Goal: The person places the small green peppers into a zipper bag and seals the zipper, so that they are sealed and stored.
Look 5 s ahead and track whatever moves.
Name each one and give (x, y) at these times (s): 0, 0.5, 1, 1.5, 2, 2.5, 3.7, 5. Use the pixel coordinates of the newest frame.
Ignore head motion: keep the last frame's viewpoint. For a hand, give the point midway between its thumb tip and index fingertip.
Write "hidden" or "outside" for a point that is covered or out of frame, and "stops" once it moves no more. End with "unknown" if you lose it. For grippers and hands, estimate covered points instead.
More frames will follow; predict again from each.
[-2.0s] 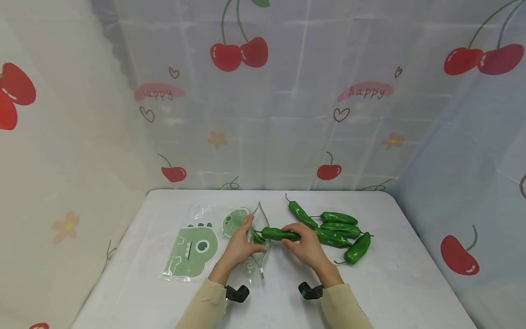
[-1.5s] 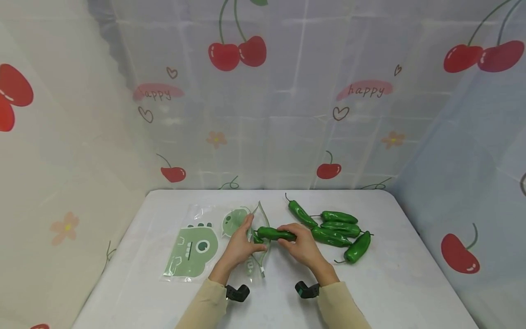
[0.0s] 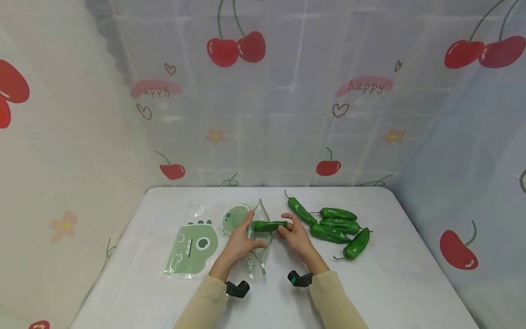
small green pepper: (266, 226) (263, 224) (261, 224) (260, 223) (254, 228) (254, 231) stops
right hand: (283, 221) (284, 221) (281, 221) (278, 220) (269, 227) (269, 229) (282, 229) (315, 228)

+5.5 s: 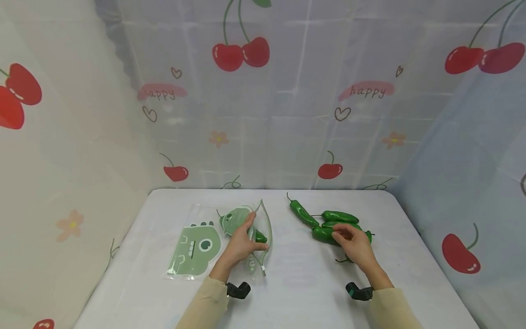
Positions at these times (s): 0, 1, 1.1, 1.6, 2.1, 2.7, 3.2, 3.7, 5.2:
small green pepper: (361, 246) (358, 248) (358, 248) (357, 249) (353, 252) (349, 252) (346, 252) (344, 247) (302, 233)
right hand: (335, 231) (363, 233) (363, 233) (364, 241) (360, 248) (352, 253) (347, 253) (345, 244) (306, 231)

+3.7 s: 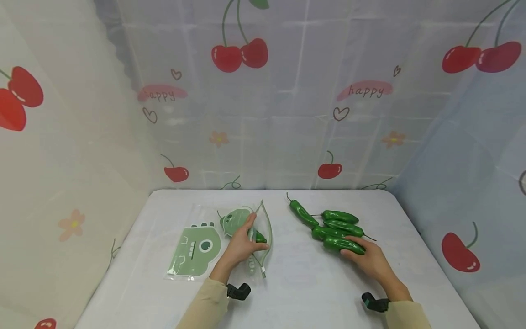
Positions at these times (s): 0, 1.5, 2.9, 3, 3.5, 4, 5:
small green pepper: (344, 246) (302, 233) (281, 232) (279, 233) (273, 235) (270, 234) (263, 229)
right hand: (345, 243) (306, 231) (285, 230) (283, 231) (277, 233) (274, 232) (277, 228)

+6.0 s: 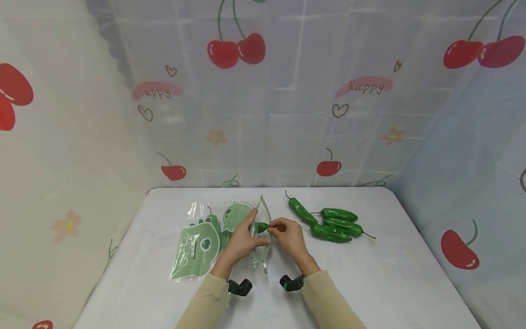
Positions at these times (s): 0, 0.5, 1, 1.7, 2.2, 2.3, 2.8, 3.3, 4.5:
right hand: (271, 227) (268, 226) (268, 226) (279, 228) (294, 229) (299, 229) (319, 230) (331, 232) (331, 241)

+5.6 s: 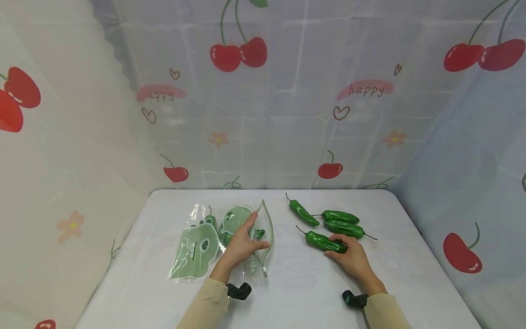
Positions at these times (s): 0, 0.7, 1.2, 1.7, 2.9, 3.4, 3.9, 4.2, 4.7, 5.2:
small green pepper: (325, 242) (322, 243) (316, 239) (308, 234) (289, 231) (284, 231) (278, 229) (274, 230) (269, 227) (266, 227)
right hand: (331, 246) (327, 246) (320, 241) (312, 236) (292, 233) (287, 231) (285, 229) (284, 227) stops

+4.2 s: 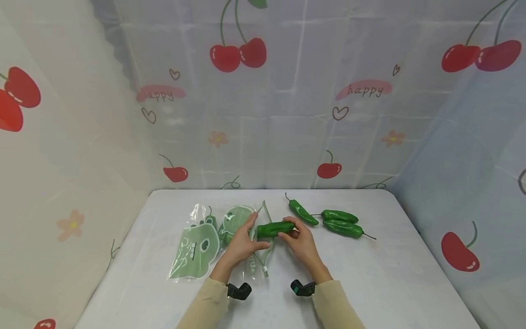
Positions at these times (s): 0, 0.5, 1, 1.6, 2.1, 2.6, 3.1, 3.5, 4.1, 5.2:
small green pepper: (274, 229) (269, 227) (265, 226) (262, 226) stops
right hand: (284, 227) (282, 225) (283, 224) (281, 225) (277, 225) (274, 225) (268, 225) (277, 224) (293, 223) (329, 220)

